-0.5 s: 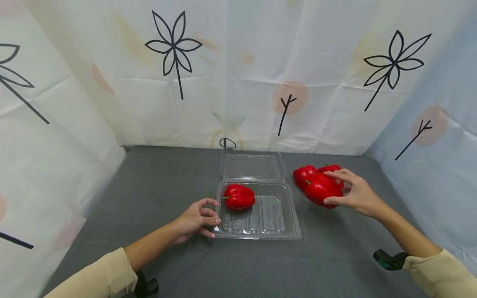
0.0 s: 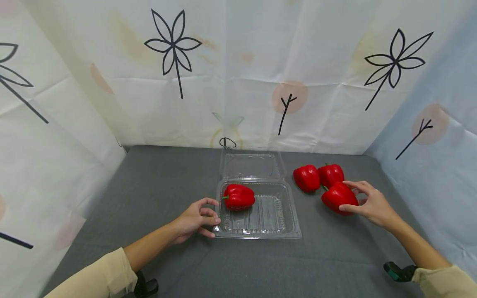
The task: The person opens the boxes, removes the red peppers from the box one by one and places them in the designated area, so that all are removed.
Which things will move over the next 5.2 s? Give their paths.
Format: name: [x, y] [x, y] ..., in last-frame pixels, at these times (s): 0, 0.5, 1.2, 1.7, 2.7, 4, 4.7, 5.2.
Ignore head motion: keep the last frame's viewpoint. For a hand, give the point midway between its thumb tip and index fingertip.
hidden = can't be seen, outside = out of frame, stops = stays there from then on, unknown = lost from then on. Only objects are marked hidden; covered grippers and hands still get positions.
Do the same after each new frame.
right hand: [343, 195] [347, 200] [346, 198] [322, 182] [253, 195] [239, 199] unknown

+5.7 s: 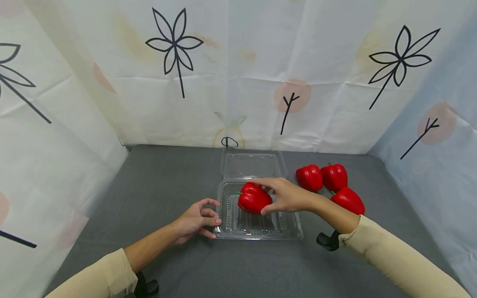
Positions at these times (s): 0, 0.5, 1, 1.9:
red bell pepper: [255, 199] [279, 190] [301, 182] [317, 196]
right hand: [253, 198] [279, 189] [302, 181] [321, 194]

